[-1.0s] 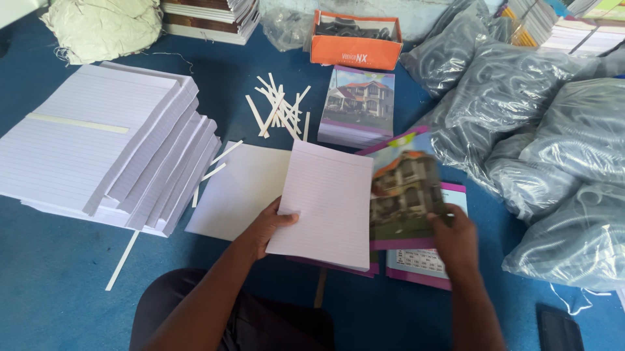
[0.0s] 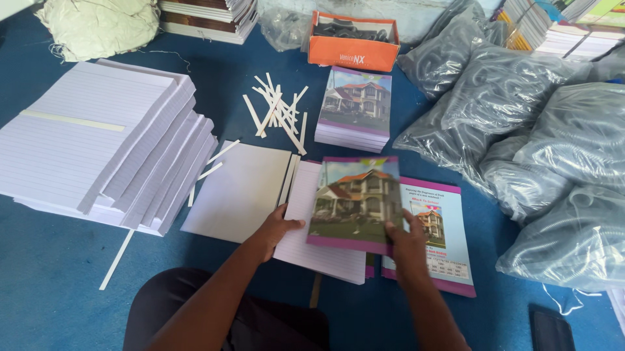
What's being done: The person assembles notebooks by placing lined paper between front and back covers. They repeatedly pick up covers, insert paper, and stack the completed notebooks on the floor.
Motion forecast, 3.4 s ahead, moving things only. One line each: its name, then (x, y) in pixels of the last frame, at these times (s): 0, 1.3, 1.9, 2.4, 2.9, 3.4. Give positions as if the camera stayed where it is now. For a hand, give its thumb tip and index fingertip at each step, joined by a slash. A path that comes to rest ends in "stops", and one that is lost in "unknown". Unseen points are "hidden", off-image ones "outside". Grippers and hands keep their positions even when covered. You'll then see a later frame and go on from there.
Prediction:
front cover with house picture: (354, 203) (330, 220) stops
left hand: (304, 224)/(295, 208) (291, 209)/(293, 203) (293, 208)/(293, 204) (306, 222)/(296, 206) stops
right hand: (391, 225)/(402, 213) (354, 251)/(373, 237) (353, 252)/(372, 237) (358, 245)/(373, 246) (380, 240)/(406, 229) (395, 232)/(403, 238)

